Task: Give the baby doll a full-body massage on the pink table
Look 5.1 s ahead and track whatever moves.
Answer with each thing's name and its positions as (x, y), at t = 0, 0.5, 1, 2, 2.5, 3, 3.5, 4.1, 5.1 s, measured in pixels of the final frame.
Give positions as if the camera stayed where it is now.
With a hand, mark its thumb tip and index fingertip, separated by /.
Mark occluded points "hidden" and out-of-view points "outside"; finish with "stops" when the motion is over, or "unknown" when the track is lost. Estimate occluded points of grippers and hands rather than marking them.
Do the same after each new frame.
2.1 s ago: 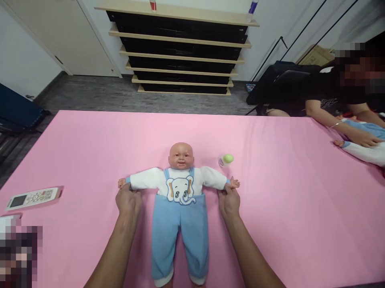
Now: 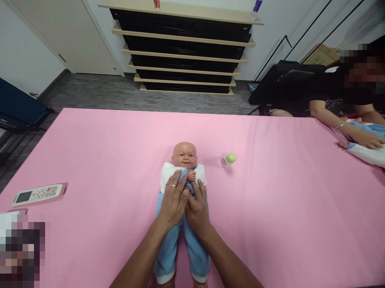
left hand: (186, 190)/(188, 175) (143, 177)/(138, 173) (150, 175)/(142, 170) (137, 180)/(134, 179) (173, 183)/(173, 171) (171, 180)/(160, 166) (136, 178)/(131, 177) (136, 179)/(132, 176) (163, 154)/(159, 154)

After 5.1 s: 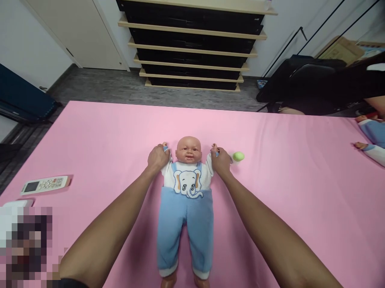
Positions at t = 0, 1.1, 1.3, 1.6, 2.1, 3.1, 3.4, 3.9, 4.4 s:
clear bottle with green cap: (235, 158) (235, 158) (235, 158) (236, 158) (258, 162) stops
left hand: (168, 150)/(164, 149) (155, 202)/(149, 194) (155, 203)/(147, 193) (155, 203)/(147, 194) (153, 203)/(147, 192) (143, 196)/(132, 188) (163, 154)/(161, 147) (171, 150)/(169, 147) (152, 188)/(145, 178)
right hand: (215, 149)/(215, 150) (224, 208)/(225, 201) (229, 201)/(232, 194) (231, 158)/(238, 158) (250, 165)/(262, 164) (230, 196)/(235, 187) (219, 155)/(220, 151) (209, 153)/(211, 156) (222, 191)/(228, 180)

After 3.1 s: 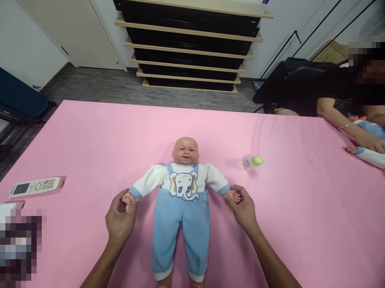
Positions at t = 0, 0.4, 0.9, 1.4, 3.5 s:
left hand: (138, 197)/(127, 189) (159, 154)/(157, 147) (168, 150)/(165, 148) (148, 189)/(141, 179) (151, 202)/(146, 189)
right hand: (226, 196)/(231, 187) (215, 155)/(217, 151) (205, 153)/(208, 157) (218, 191)/(224, 180) (221, 202)/(226, 194)

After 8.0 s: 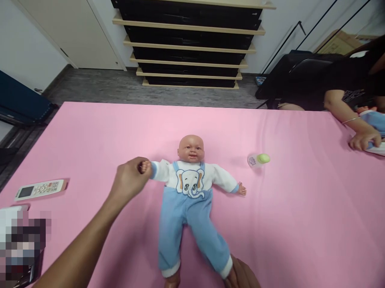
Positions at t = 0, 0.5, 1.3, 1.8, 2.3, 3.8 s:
left hand: (151, 167)/(151, 166) (140, 166)/(139, 165) (203, 199)/(207, 198) (149, 172)/(148, 168) unknown

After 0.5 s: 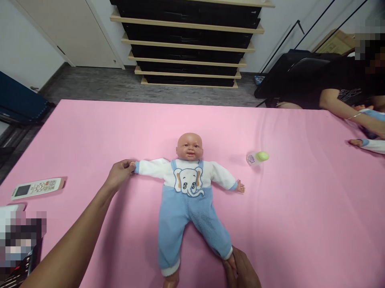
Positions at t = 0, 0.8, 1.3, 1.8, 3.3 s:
left hand: (138, 164)/(138, 163) (201, 196)/(206, 195) (147, 169)/(147, 166) unknown
right hand: (227, 261)/(227, 246) (198, 239)/(189, 230) unknown

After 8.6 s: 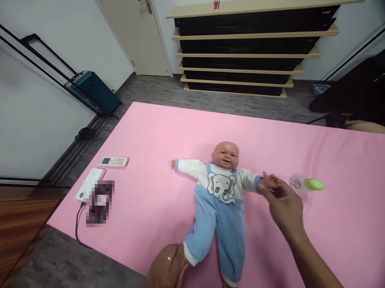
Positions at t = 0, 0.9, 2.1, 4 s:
left hand: (182, 260)/(187, 246) (178, 261)/(183, 247) (220, 247)/(222, 232) (212, 254)/(211, 239)

